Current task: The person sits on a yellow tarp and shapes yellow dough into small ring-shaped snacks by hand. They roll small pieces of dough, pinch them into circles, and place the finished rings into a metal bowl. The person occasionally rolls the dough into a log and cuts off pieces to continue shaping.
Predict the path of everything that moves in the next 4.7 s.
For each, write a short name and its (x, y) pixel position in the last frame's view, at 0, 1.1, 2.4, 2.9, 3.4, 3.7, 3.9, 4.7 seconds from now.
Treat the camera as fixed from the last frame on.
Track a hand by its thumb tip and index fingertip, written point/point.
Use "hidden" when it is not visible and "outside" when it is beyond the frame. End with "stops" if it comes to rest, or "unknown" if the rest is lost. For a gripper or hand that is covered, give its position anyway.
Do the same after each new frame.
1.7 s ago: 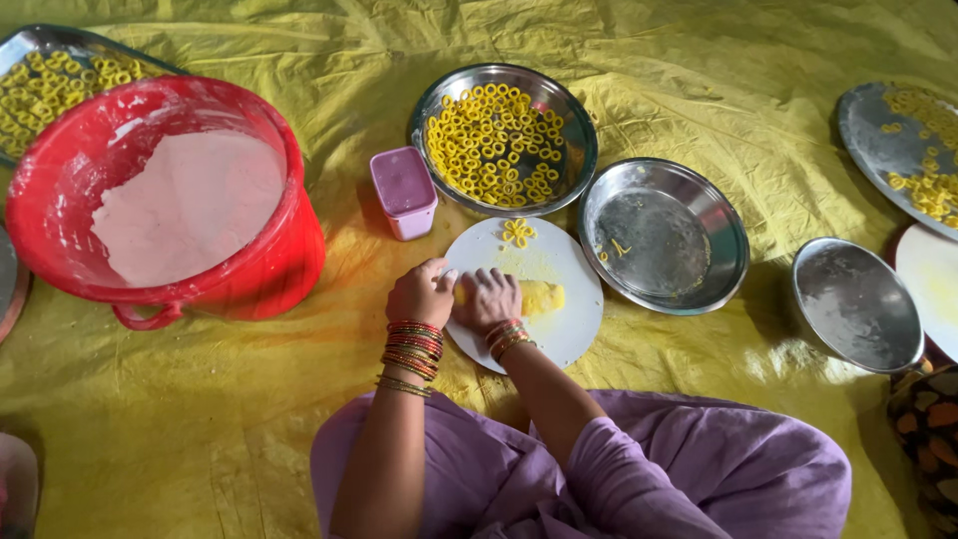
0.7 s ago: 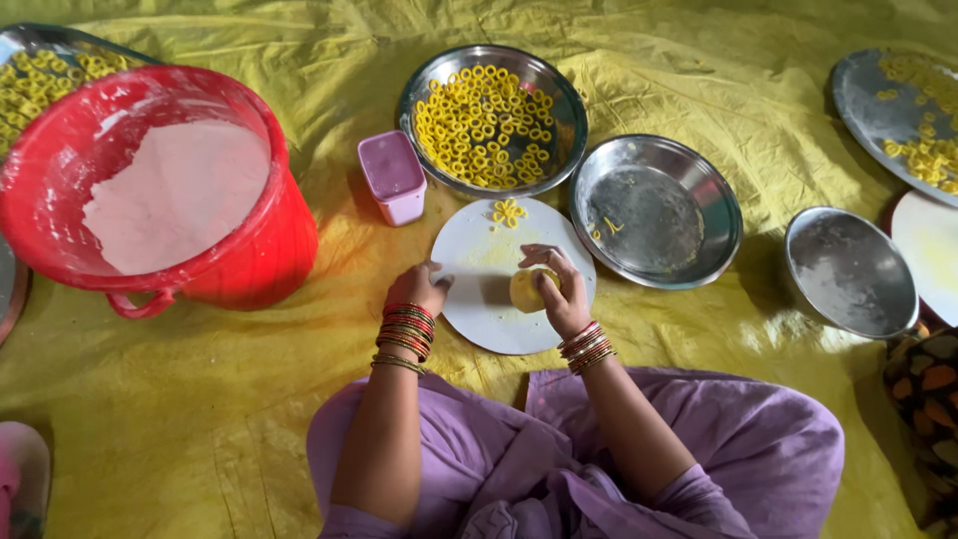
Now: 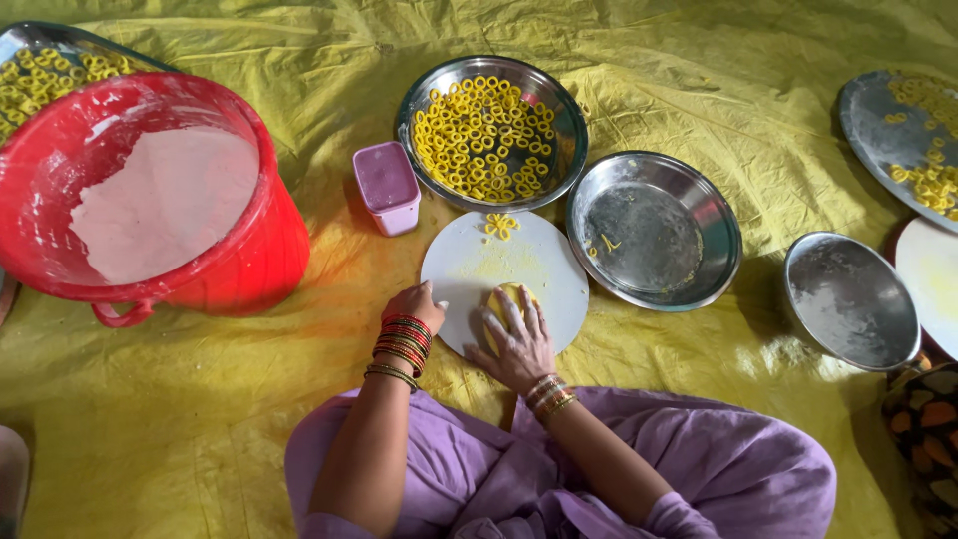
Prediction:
yellow dough lump: (509, 302) (481, 291) (490, 304) (490, 304) (514, 282) (648, 197) (592, 233) (513, 297)
right hand: (467, 350)/(482, 309) (462, 358)/(468, 300) (525, 253)/(501, 245) (497, 238)/(497, 207) (511, 260)/(527, 248) (645, 227)/(680, 203) (558, 256)/(602, 219) (546, 296)/(555, 285)

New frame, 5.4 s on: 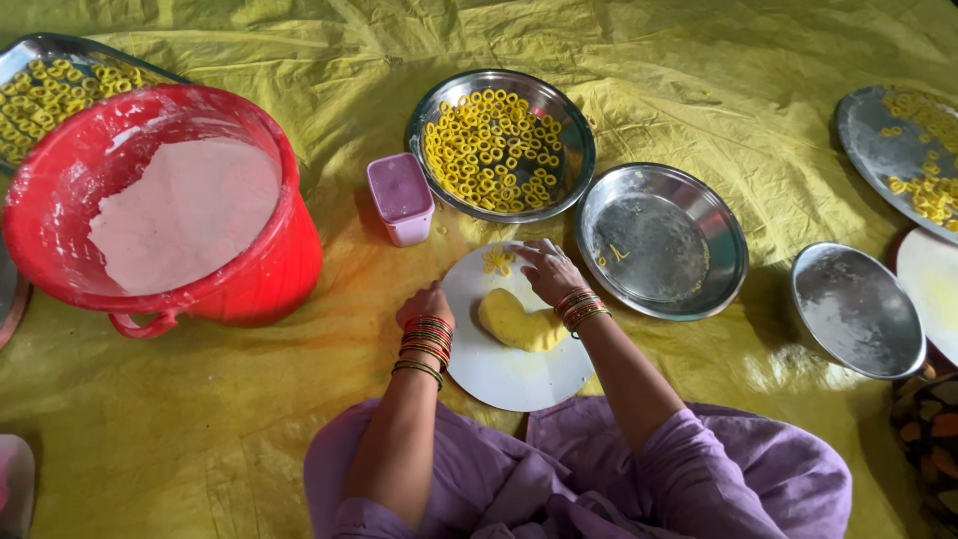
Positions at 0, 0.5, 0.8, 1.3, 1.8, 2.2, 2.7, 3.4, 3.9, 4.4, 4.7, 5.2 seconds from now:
small cluster of dough rings: (498, 262) (498, 262) (498, 262) (498, 262) (475, 259) stops
right hand: (524, 270)/(512, 246) (523, 256)/(511, 240) (515, 251)/(497, 242) (512, 249)/(506, 236) (501, 266)/(499, 253) (502, 263)/(501, 254) (519, 246)/(513, 239) (505, 271)/(517, 262) (510, 273)/(516, 267) (524, 255)/(530, 252) (517, 265)/(524, 261) (515, 266)/(519, 263)

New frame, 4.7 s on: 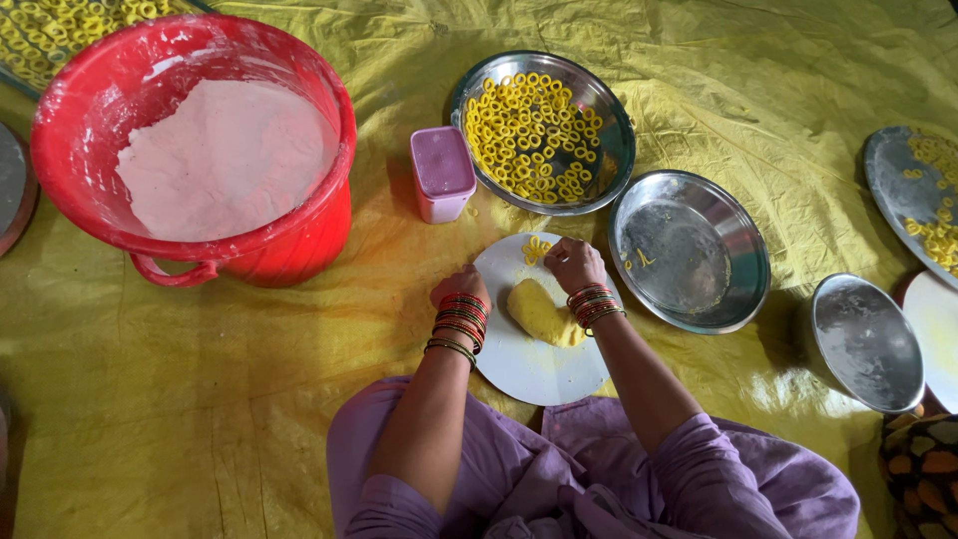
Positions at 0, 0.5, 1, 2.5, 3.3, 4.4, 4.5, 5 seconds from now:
right hand: (546, 260)/(551, 257) (543, 261)/(547, 259) (553, 259)/(548, 254) (543, 247)/(554, 240) (540, 249)/(549, 240) (537, 249)/(537, 243) (547, 243)/(543, 239) (557, 245)/(560, 234)

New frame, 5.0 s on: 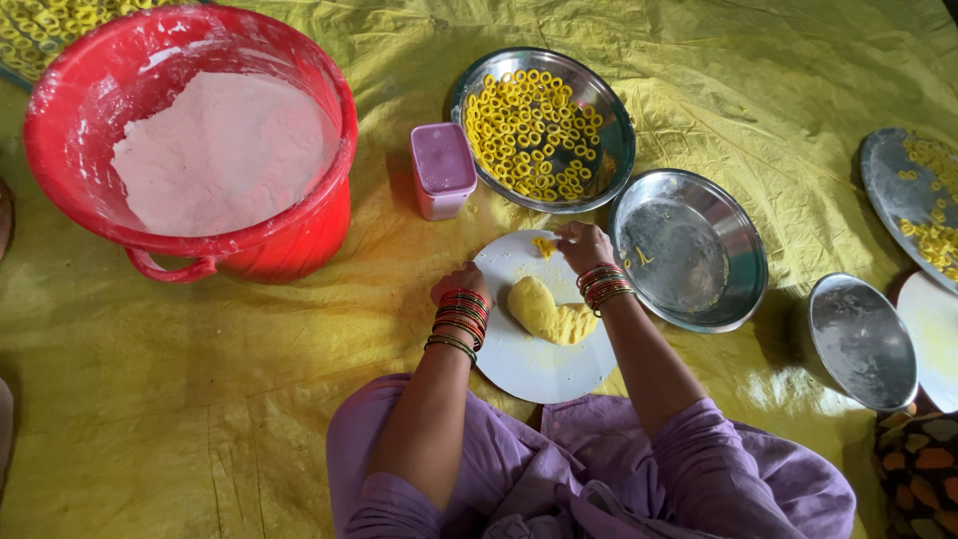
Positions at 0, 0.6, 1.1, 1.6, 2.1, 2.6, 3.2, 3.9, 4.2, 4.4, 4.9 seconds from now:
yellow dough lump: (546, 313) (546, 313) (546, 313) (546, 313) (546, 313) (546, 313) (546, 313) (545, 306) (546, 293) (538, 274) (541, 326)
small cluster of dough rings: (545, 246) (539, 242) (606, 296) (600, 299) (597, 301) (610, 296) (622, 303) hidden hidden hidden hidden
left hand: (488, 298)/(462, 270) (486, 298)/(460, 264) (486, 299)/(456, 264) (479, 294)/(456, 267) (482, 307)/(460, 260) (483, 311)/(460, 275) (483, 309)/(460, 277) (472, 300)/(461, 248) (471, 313)/(460, 265) (474, 314)/(462, 265) (461, 290)/(456, 258)
right hand: (556, 242)/(559, 231) (539, 243)/(537, 235) (615, 303)/(608, 293) (614, 304)/(610, 290) (604, 297)/(600, 291) (595, 299)/(592, 284) (625, 296)/(606, 270) (542, 339)/(559, 299) (508, 308)/(551, 257) (517, 253)/(558, 205) (507, 366)/(543, 313)

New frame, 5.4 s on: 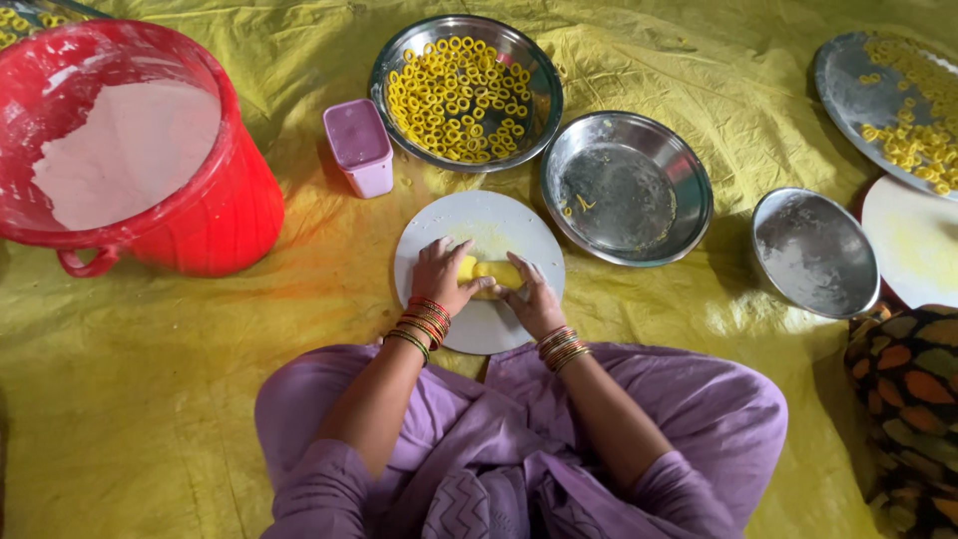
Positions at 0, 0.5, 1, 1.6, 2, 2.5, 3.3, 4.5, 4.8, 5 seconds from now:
yellow dough lump: (488, 274) (489, 276) (476, 279) (483, 272) (504, 262) (540, 255) (489, 281) stops
smaller yellow dough piece: hidden hidden hidden hidden hidden hidden (420, 220) (469, 194) (471, 225) (460, 233)
left hand: (491, 280)/(467, 238) (471, 283)/(477, 254) (463, 310)/(474, 243) (464, 284)/(471, 254) (487, 266)/(493, 231) (457, 276)/(482, 228) (440, 236)/(407, 197) (399, 208)/(405, 197) (442, 248)/(446, 227) (427, 236)/(421, 219)
right hand: (496, 289)/(508, 252) (486, 297)/(501, 252) (482, 302)/(488, 252) (485, 270)/(493, 258) (549, 243)/(522, 238) (641, 243)/(622, 209) (493, 285)/(493, 261) (469, 207)/(500, 168) (483, 241)/(503, 193) (457, 256)/(464, 201)

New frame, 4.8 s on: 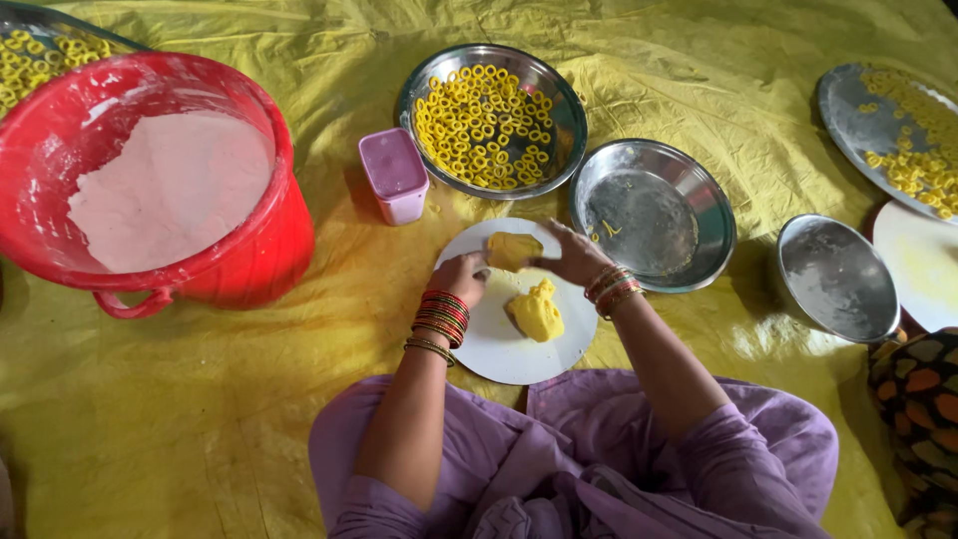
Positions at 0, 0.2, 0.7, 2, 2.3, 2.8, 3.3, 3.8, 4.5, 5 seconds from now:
yellow dough lump: (536, 313) (536, 313) (536, 313) (509, 257) (507, 282) (534, 323) (537, 324) (575, 327) (595, 324) (601, 319)
smaller yellow dough piece: (512, 250) (498, 258) (640, 221) (634, 248) stops
left hand: (485, 273)/(486, 252) (471, 262)/(462, 244) (475, 264)/(477, 264) (457, 304)/(437, 260) (453, 294)/(436, 256) (523, 273)/(506, 261) (500, 277)/(508, 284) (534, 284)/(576, 296) (611, 348)/(594, 331) (584, 329)/(584, 298)
right hand: (524, 266)/(541, 218) (494, 280)/(502, 225) (641, 212)/(644, 199) (490, 196)/(539, 165) (493, 278)/(523, 230) (530, 349)/(550, 293) (527, 356)/(543, 299) (604, 306)/(584, 310) (617, 282)/(612, 309) (634, 271)/(631, 299)

